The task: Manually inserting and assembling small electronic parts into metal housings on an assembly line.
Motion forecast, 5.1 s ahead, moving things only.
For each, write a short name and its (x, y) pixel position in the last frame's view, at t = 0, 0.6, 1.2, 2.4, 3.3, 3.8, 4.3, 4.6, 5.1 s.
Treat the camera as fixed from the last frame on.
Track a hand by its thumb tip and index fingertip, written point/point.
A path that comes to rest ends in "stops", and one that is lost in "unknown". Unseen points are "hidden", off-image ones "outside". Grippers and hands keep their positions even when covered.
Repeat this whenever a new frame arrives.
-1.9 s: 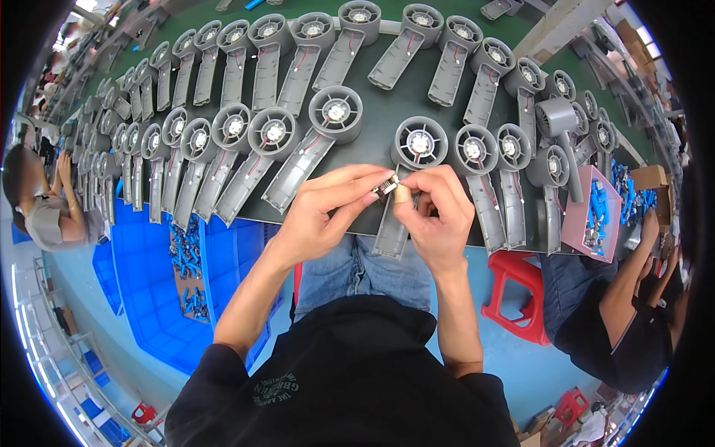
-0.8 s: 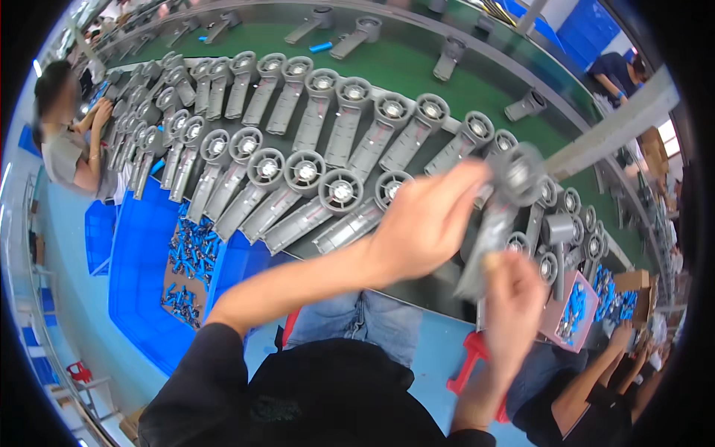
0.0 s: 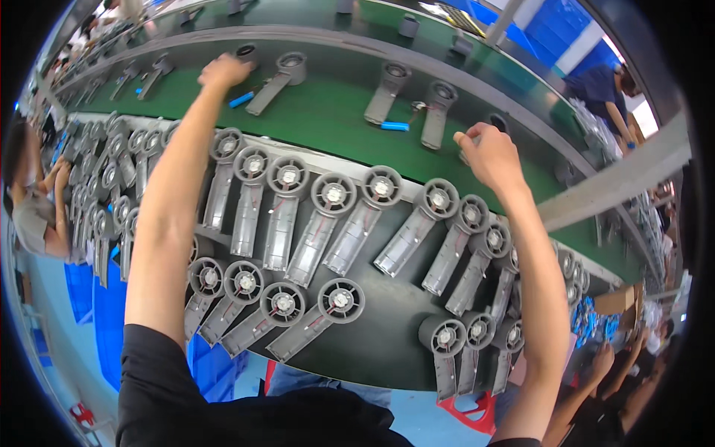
gray fan housing with black rotor: (241, 58) (236, 125) (383, 337) stops
blue battery with circuit board: hidden hidden (592, 322) (371, 341) (357, 340) stops
left hand: (241, 66)/(220, 65) (194, 162)/(199, 135) (370, 356)/(365, 330) (361, 354)/(364, 348) (346, 357)/(366, 335) stops
right hand: (454, 132)/(467, 139) (554, 350)/(558, 352) (588, 346)/(586, 337) (378, 349)/(379, 340) (370, 342)/(374, 336) stops

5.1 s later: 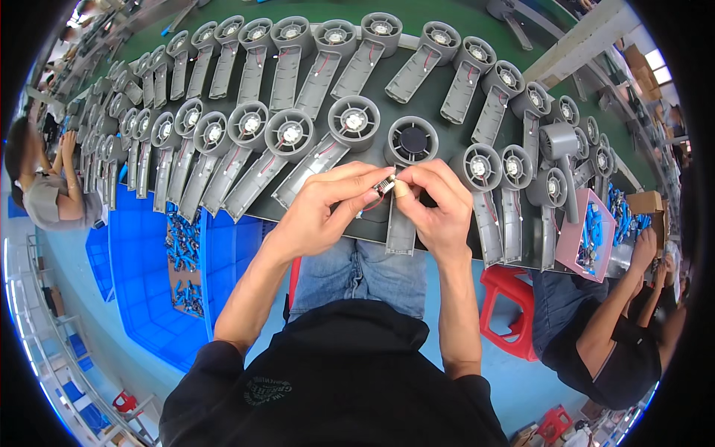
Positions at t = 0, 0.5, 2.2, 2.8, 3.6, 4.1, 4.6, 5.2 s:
blue battery with circuit board: (385, 186) (387, 182) outside stops
gray fan housing: hidden hidden outside (401, 168) (409, 172) stops
blue battery with circuit board: hidden hidden hidden (641, 223) (346, 228) (373, 229) (389, 199) (376, 181)
left hand: (372, 197)/(390, 174) (374, 193)/(391, 171) (146, 49)/(153, 35) (365, 211)/(359, 204) (339, 167)/(350, 128) (365, 200)/(382, 184) (398, 205)/(388, 197) (376, 190)/(383, 174)
right hand: (397, 182)/(402, 175) (398, 187)/(406, 178) (620, 228)/(616, 238) (632, 230)/(627, 227) (432, 221)/(438, 202) (416, 195)/(426, 174) (410, 184)/(418, 175) (400, 189)/(400, 178)

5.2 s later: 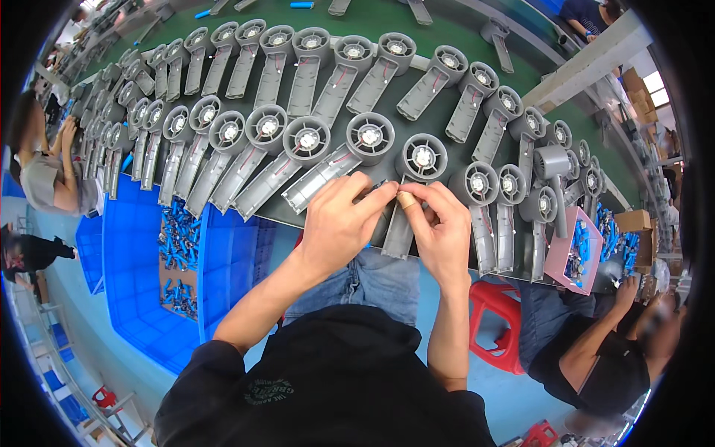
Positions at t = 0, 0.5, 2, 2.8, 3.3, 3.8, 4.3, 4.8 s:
gray fan housing: (413, 184) (413, 184) (413, 184) (442, 165) (405, 1) outside stops
blue battery with circuit board: (385, 190) (391, 195) (373, 225) (370, 211) (353, 6) outside stops
gray fan housing with black rotor: outside outside outside outside outside outside (292, 9) (425, 190)
left hand: (382, 199)/(391, 185) (388, 207)/(394, 180) (369, 204)/(398, 180) (404, 137)/(422, 127) outside (191, 28)/(187, 22) (204, 98)/(210, 63) (392, 253)/(406, 224)
right hand: (404, 199)/(405, 189) (404, 199)/(406, 193) (403, 196)/(410, 190) (451, 205)/(448, 208) (415, 11)/(421, 17) (420, 35)/(436, 33) (602, 229)/(595, 239) (575, 238)/(583, 234)

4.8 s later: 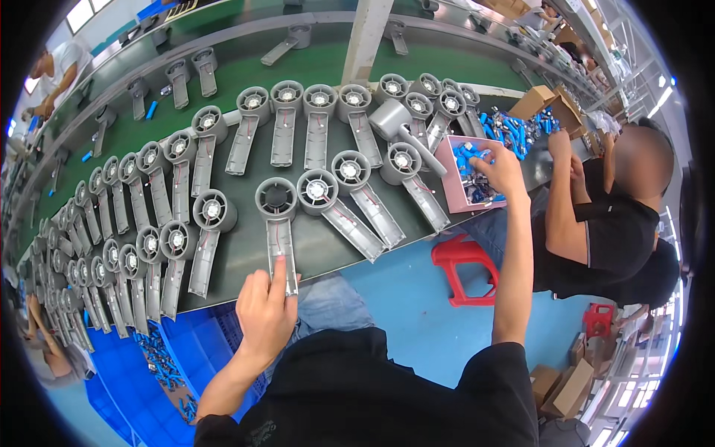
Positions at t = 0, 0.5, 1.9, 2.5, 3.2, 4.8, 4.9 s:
blue battery with circuit board: hidden (523, 146) (282, 244) (287, 247) (275, 236) (271, 269) (269, 269)
left hand: (294, 285)/(283, 258) (265, 275)/(259, 256) (233, 271)/(223, 244) (284, 258)/(280, 248) (258, 252)/(259, 225) stops
right hand: (474, 160)/(482, 151) (523, 139)/(525, 137) (324, 218)/(304, 224) (303, 243)/(295, 233) (285, 238)/(281, 229) (286, 241)/(287, 232) (291, 240)/(292, 231)

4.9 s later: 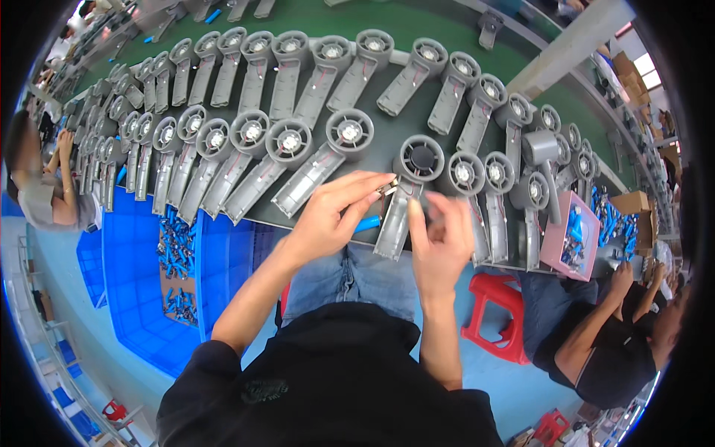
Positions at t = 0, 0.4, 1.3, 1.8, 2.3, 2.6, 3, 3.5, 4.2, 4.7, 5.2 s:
gray fan housing with black rotor: (409, 188) (467, 73) outside stops
blue battery with circuit board: (369, 222) (449, 54) (303, 5) stops
gray fan housing: outside outside outside (225, 13) (211, 24) (410, 162) (405, 168) stops
blue battery with circuit board: hidden hidden hidden hidden hidden hidden (607, 239) (640, 246) (474, 213) (329, 221) (359, 194)
left hand: (371, 195)/(390, 178) (426, 27)/(433, 32) (176, 32)/(173, 35) (183, 30)/(180, 35) (126, 99)/(127, 88) (316, 211)/(322, 216) (365, 223)/(361, 223) (366, 223)/(360, 212) (406, 219)/(406, 181) (333, 192)/(348, 179) (373, 192)/(370, 189)
right hand: (414, 208)/(421, 200) (475, 111)/(479, 127) (463, 56)/(476, 51) (570, 195)/(570, 203) (584, 238)/(585, 234) (587, 244)/(593, 237) (610, 237)/(613, 232) (639, 252)/(643, 243) (486, 215)/(488, 202) (410, 214)/(410, 195) (398, 187)/(399, 176)

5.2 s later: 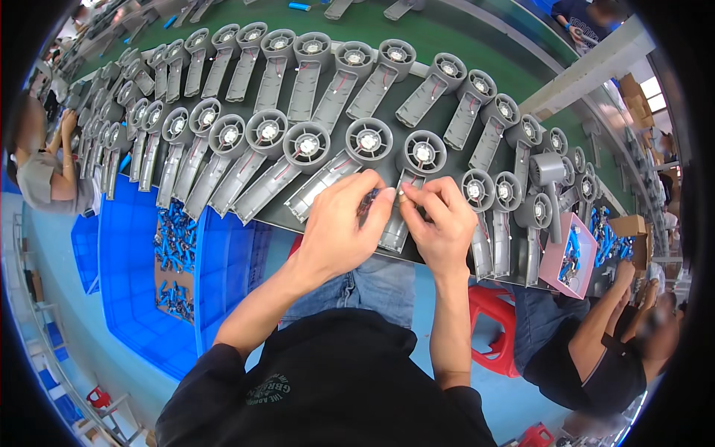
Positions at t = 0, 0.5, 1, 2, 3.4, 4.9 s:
blue battery with circuit board: (369, 201) (387, 194) (382, 189) (386, 192) (388, 199) (376, 23)
left hand: (382, 200)/(379, 197) (385, 196)/(384, 191) (386, 207)/(391, 170) (379, 203)/(392, 175) (374, 209)/(390, 186) (201, 6)/outside
right hand: (405, 196)/(408, 186) (401, 197)/(397, 184) (403, 198)/(403, 191) (402, 200)/(405, 193) (398, 197)/(404, 192) (434, 39)/(445, 44)

